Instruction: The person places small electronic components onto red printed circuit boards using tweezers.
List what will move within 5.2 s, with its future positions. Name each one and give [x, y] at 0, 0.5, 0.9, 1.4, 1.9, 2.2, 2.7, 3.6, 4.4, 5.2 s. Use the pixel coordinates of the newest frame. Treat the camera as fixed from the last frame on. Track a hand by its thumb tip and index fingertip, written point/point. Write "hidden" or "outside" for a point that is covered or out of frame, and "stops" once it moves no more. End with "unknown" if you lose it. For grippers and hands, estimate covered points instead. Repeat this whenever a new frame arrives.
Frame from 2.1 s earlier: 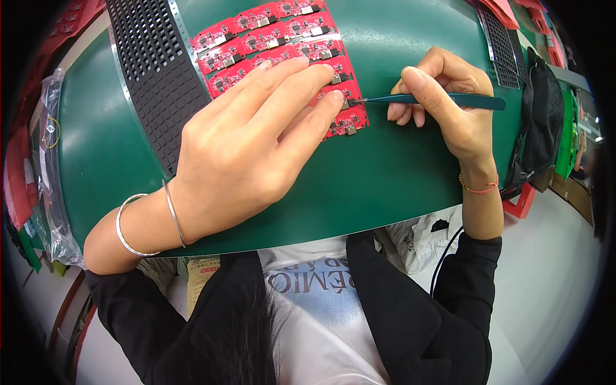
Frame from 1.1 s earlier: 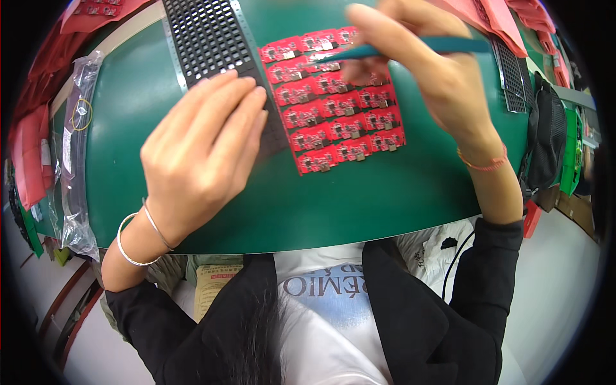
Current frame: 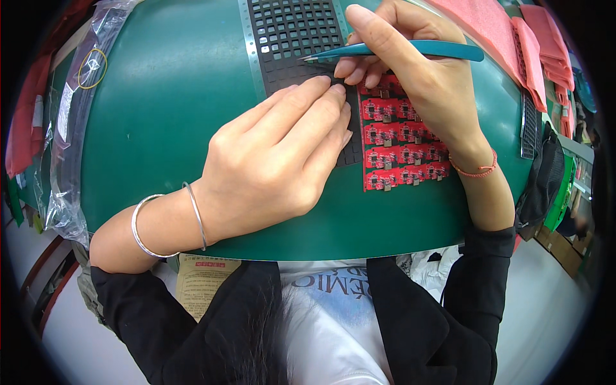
teal tweezers: [393, 49] [393, 49] [436, 55] [456, 193] [455, 195] [454, 195] [469, 183] [389, 51] [387, 48] [478, 185]
left hand: [325, 128]/[338, 109] [324, 127]/[337, 108] [324, 126]/[342, 111] [351, 185]/[376, 176] [351, 180]/[375, 175] [353, 180]/[375, 175] [357, 213]/[389, 182] [315, 131]/[330, 97] [317, 129]/[328, 100] [381, 190]/[415, 177]
right hand: [350, 13]/[358, 47] [341, 21]/[353, 45] [417, 28]/[411, 47] [450, 177]/[446, 182] [445, 177]/[440, 183] [441, 178]/[439, 182] [467, 156]/[459, 169] [343, 13]/[350, 49] [334, 15]/[345, 46] [479, 170]/[471, 176]

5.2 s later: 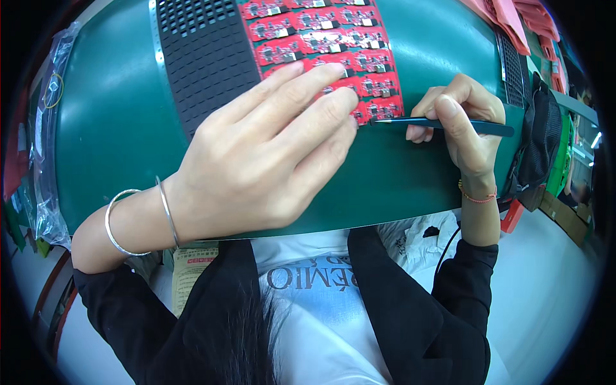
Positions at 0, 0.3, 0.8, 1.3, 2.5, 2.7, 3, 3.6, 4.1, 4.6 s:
teal tweezers: [443, 123] [438, 128] [435, 128] [434, 129] outside outside outside outside outside [469, 117]
left hand: [310, 145]/[343, 120] [315, 131]/[345, 114] [316, 126]/[342, 110] unknown
right hand: [437, 102]/[433, 115] [423, 108]/[420, 116] [419, 105]/[417, 118] [415, 107]/[416, 118] outside outside outside outside/[196, 0] outside [466, 97]/[456, 108]

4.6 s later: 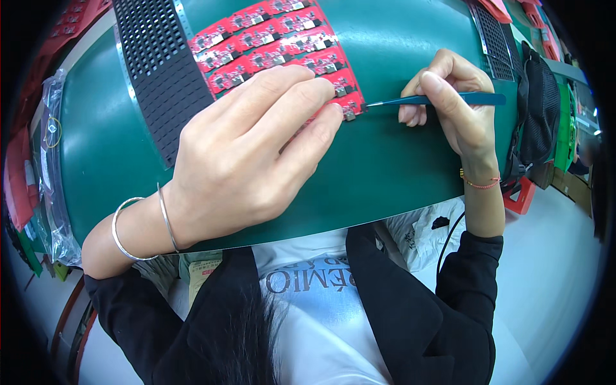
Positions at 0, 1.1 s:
right hand: [429, 78]/[423, 93] [403, 94]/[409, 103]

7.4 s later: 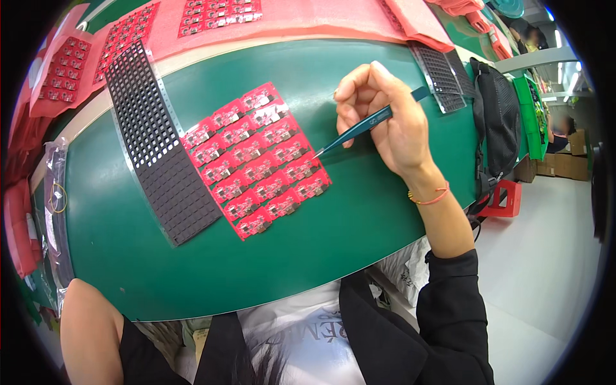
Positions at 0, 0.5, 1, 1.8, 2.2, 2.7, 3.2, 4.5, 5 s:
teal tweezers: [373, 120] [370, 118] [371, 93] [375, 87] [460, 38] [434, 18] outside [311, 2] [322, 3]
red circuit board panel: [256, 160] [256, 160] [256, 160] [258, 157] [287, 120] outside [326, 3] hidden hidden
red circuit board panel: [221, 12] [221, 12] [221, 12] [221, 12] [221, 12] [221, 12] [221, 12] [228, 4] outside
pink foam wrap: [308, 17] [308, 17] [308, 17] [308, 17] outside [362, 10] [362, 5] [284, 0] [277, 5]
right hand: [384, 61]/[341, 96] [383, 59]/[340, 97] [405, 52]/[350, 98] [380, 62]/[336, 78] [449, 11]/[433, 11] [403, 14]/[429, 18] outside [288, 18]/outside [300, 11]/outside

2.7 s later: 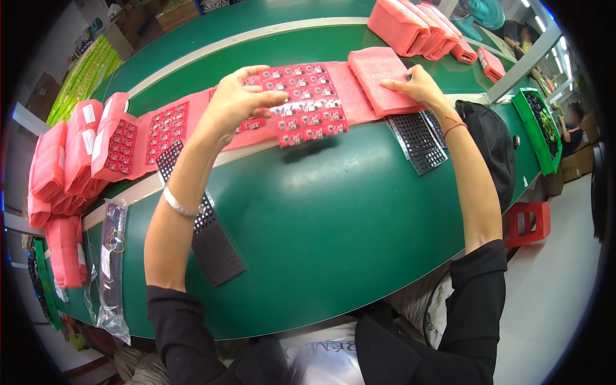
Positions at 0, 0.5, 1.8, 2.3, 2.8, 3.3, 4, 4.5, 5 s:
teal tweezers: [412, 77] [400, 56] [301, 103] [307, 105] [280, 168] [287, 205] [214, 214] [214, 215] [206, 219]
red circuit board panel: [303, 102] [318, 92] hidden hidden hidden hidden hidden hidden hidden
red circuit board panel: [245, 117] [245, 117] [244, 103] [232, 102] [272, 220] [280, 243] [291, 248] stops
pink foam wrap: [351, 89] [347, 87] [284, 99] [279, 104] [236, 124] stops
left hand: [284, 94]/[270, 70] [306, 85]/[288, 74] [237, 96]/[222, 96] [219, 89]/[220, 92] [251, 209]/[230, 181] [212, 270]/[208, 261] [227, 269]/[221, 260] [228, 271]/[223, 260] [230, 274]/[226, 250]
right hand: [383, 85]/[410, 77] [377, 73]/[401, 51] [287, 119]/[292, 99] [293, 114]/[296, 96] [263, 169]/[263, 161] [265, 212]/[264, 201] [189, 207]/[205, 226] [191, 207]/[209, 225] [188, 207]/[204, 219]

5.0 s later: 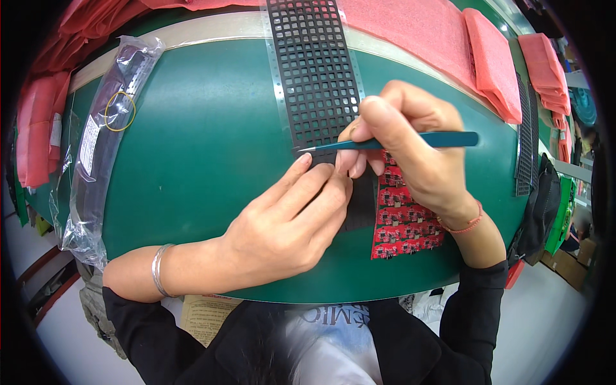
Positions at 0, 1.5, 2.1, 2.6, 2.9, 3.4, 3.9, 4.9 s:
teal tweezers: [390, 142] [458, 178] [458, 181] [479, 160] [393, 142] [379, 137] [413, 131] [475, 180]
left hand: [322, 217]/[342, 185] [367, 220]/[378, 195] [367, 219]/[379, 196] [370, 220]/[380, 197] [348, 215]/[342, 188] [342, 219]/[335, 194] [348, 220]/[344, 193] [394, 221]/[409, 191]
right hand: [367, 103]/[365, 135] [450, 149]/[443, 172] [447, 151]/[441, 175] [484, 127]/[461, 153] [348, 117]/[357, 143] [331, 106]/[347, 139] [412, 82]/[389, 118] [472, 151]/[464, 172]

